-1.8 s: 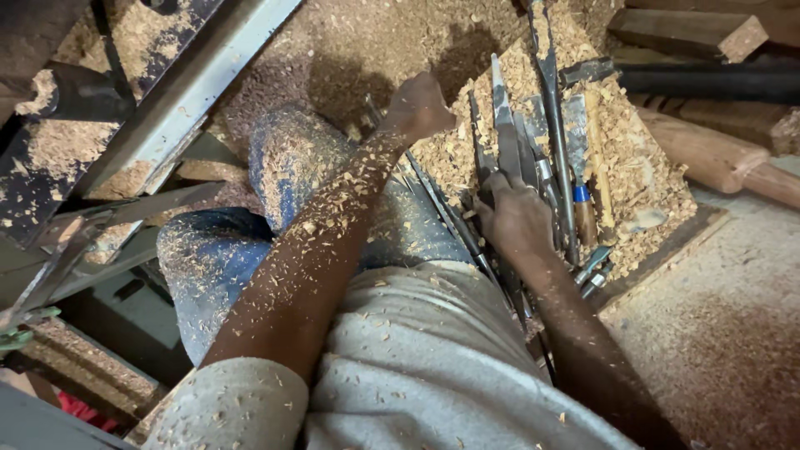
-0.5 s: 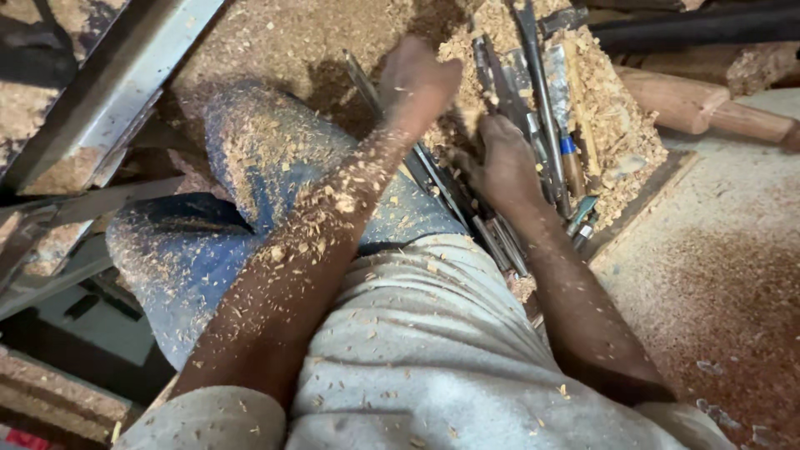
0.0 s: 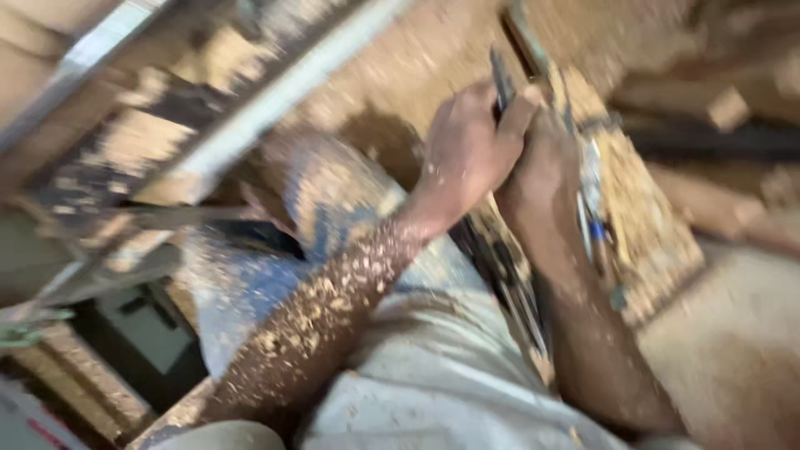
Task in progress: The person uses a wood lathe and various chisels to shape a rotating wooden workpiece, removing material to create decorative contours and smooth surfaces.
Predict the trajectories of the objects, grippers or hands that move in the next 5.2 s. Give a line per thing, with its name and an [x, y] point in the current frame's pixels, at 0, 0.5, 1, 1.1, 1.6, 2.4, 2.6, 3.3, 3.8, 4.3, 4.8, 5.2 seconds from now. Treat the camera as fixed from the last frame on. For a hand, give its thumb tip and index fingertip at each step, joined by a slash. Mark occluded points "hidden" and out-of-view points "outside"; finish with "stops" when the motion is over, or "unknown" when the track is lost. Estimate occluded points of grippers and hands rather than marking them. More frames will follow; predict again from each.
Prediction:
long flat steel chisel: [510, 110] [338, 135] [277, 144] [279, 143] [294, 122] [309, 95] [309, 102] [301, 107] [304, 83] [279, 125] [298, 90] [283, 126]
left hand: [534, 97]/[521, 102] outside/[260, 20] outside outside outside [151, 1]/[203, 12] outside/[198, 9] outside/[196, 13] [129, 19]/[189, 22] outside/[206, 11] [125, 13]/[187, 21] outside/[199, 11]
right hand: [500, 130]/[518, 106] [367, 190]/[364, 130] [267, 191]/[281, 129] [272, 195]/[280, 129] [303, 168]/[296, 106] [324, 116]/[311, 72] [322, 126]/[312, 80] [324, 147]/[303, 85] [334, 107]/[318, 75] [293, 179]/[298, 119] [342, 113]/[319, 75] [287, 169]/[295, 110]

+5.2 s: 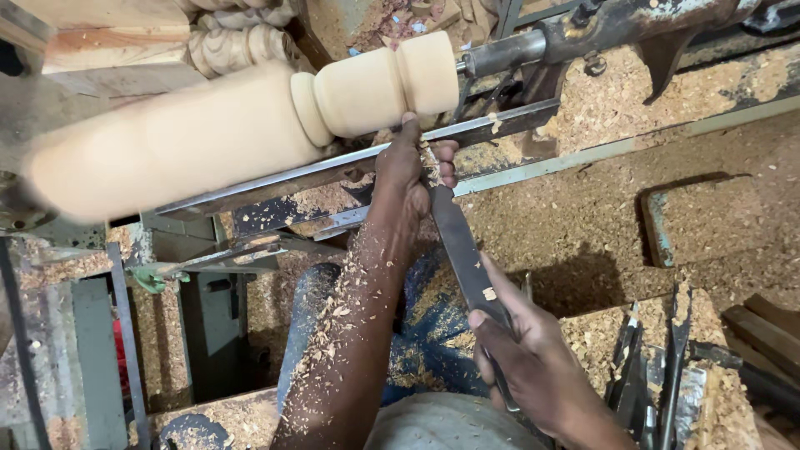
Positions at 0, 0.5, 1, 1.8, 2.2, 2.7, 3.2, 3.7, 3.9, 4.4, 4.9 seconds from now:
long flat steel chisel: [461, 254] [485, 247] [446, 254] [451, 260] [436, 263] [451, 257] [603, 294] [625, 413] [601, 415] [614, 398] [614, 398]
left hand: [410, 114]/[432, 128] [406, 120]/[432, 130] [405, 120]/[431, 130] [404, 128]/[440, 145] [404, 119]/[438, 146] [391, 123]/[423, 133] [410, 236]/[428, 233] [402, 323]/[406, 318] [376, 325]/[381, 325] [344, 346]/[351, 343] [371, 352]/[371, 359]
right hand: [467, 314]/[483, 253] [516, 311]/[509, 251] [457, 321]/[476, 266] [457, 327]/[473, 260] [435, 328]/[459, 263] [464, 311]/[473, 255] [608, 372]/[614, 343] outside outside [620, 395]/[629, 391] [656, 426]/[666, 429]

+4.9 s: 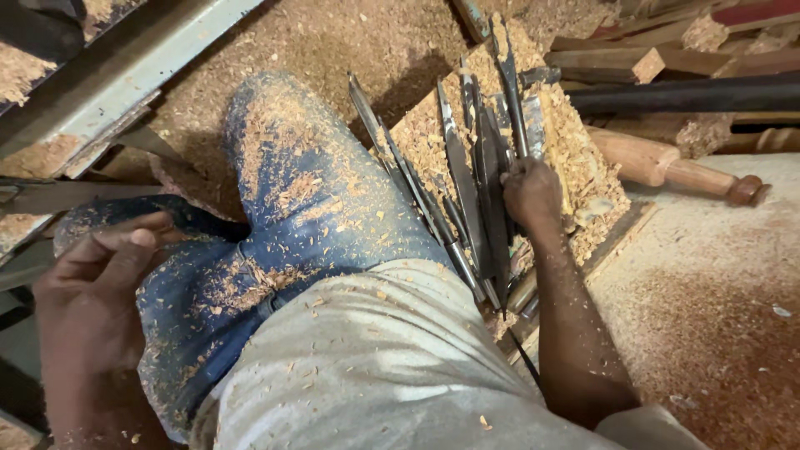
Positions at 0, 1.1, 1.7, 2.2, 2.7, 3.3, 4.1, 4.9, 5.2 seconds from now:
short dark tapered chisel: [510, 188] [209, 77] outside outside outside outside outside outside outside
left hand: [143, 235]/[145, 240] [200, 5]/[250, 19] outside outside outside outside outside outside outside
right hand: [507, 174]/[516, 173] [288, 123]/[282, 64] [128, 62]/outside [98, 63]/outside [92, 62]/outside [102, 39]/outside [89, 83]/outside [110, 51]/outside [76, 63]/outside

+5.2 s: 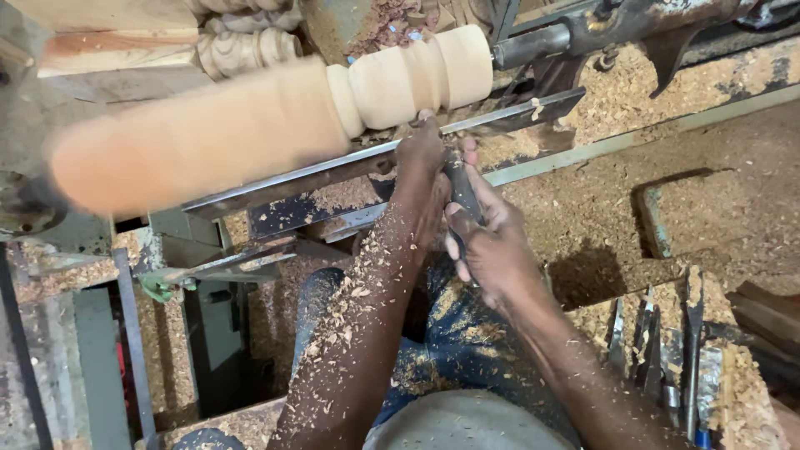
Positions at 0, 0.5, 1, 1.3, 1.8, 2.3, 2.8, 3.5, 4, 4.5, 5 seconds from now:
short dark tapered chisel: [461, 190] [454, 194] [454, 191] [450, 193] [463, 189] [494, 166] [460, 188] [457, 199] [468, 188] [455, 192] [467, 187]
left hand: [429, 113]/[448, 128] [444, 116]/[461, 126] [435, 116]/[449, 126] [436, 113]/[454, 123] [435, 116]/[457, 120] [428, 115]/[453, 114] [429, 115]/[456, 132] [432, 121]/[463, 148] [398, 130]/[427, 142] [408, 117]/[431, 133] [415, 118]/[443, 134]
right hand: [449, 213]/[467, 163] [438, 223]/[460, 170] [436, 216]/[456, 163] [430, 218]/[456, 163] [443, 214]/[461, 159] [483, 179]/[469, 145] [447, 223]/[464, 161] [446, 226]/[469, 174] [468, 218]/[464, 160] [449, 222]/[465, 167] [462, 224]/[468, 168]

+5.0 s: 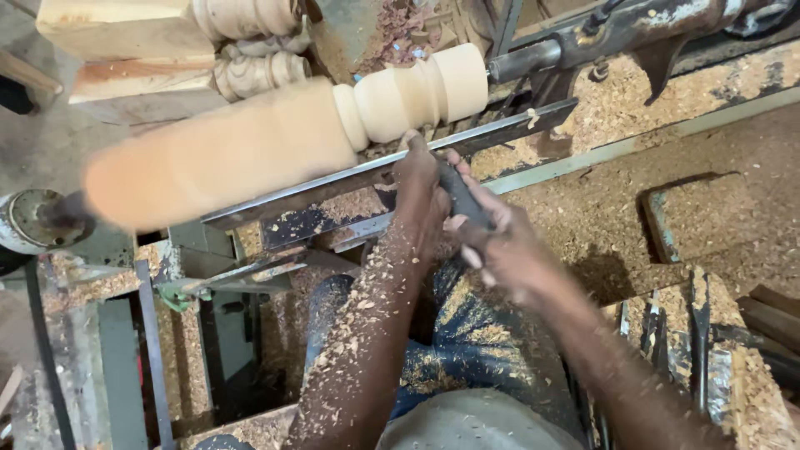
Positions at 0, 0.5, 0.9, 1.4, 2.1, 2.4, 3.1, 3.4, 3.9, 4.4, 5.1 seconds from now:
short dark tapered chisel: [460, 196] [454, 199] [445, 202] [457, 194] [445, 205] [460, 194] [456, 202] [445, 205] [454, 206] [465, 203] [454, 207]
left hand: [409, 134]/[437, 148] [400, 134]/[423, 144] [409, 129]/[434, 149] [406, 135]/[447, 152] [423, 132]/[447, 161] [413, 131]/[441, 144] [410, 134]/[440, 149] [420, 132]/[449, 159] [420, 134]/[446, 149] [414, 137]/[443, 146] [427, 129]/[457, 155]
right hand: [455, 231]/[460, 179] [454, 225]/[461, 178] [435, 231]/[452, 179] [460, 222]/[461, 175] [431, 234]/[453, 189] [456, 219]/[453, 175] [452, 227]/[457, 181] [433, 234]/[448, 181] [443, 233]/[454, 186] [450, 223]/[453, 179] [436, 234]/[451, 182]

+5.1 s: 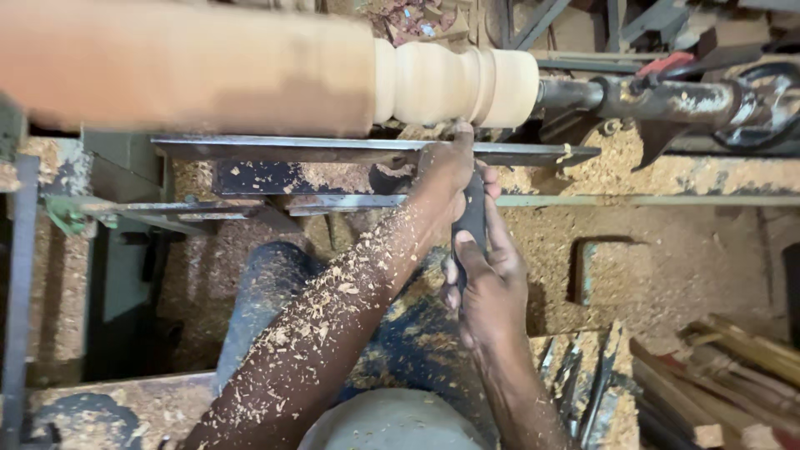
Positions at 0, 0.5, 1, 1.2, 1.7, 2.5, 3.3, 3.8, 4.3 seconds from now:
left hand: [465, 120]/[482, 158] [442, 118]/[468, 139] [428, 128]/[461, 162] [417, 132]/[439, 156] [425, 124]/[434, 138] [435, 128]/[460, 152] [450, 126]/[457, 151] [442, 125]/[461, 145] [439, 127]/[458, 147]
right hand: [459, 238]/[485, 188] [479, 227]/[484, 181] [453, 242]/[471, 186] [480, 235]/[475, 186] [467, 240]/[475, 188] [500, 234]/[487, 190] [456, 238]/[484, 186] [479, 235]/[485, 188] [477, 239]/[482, 192]

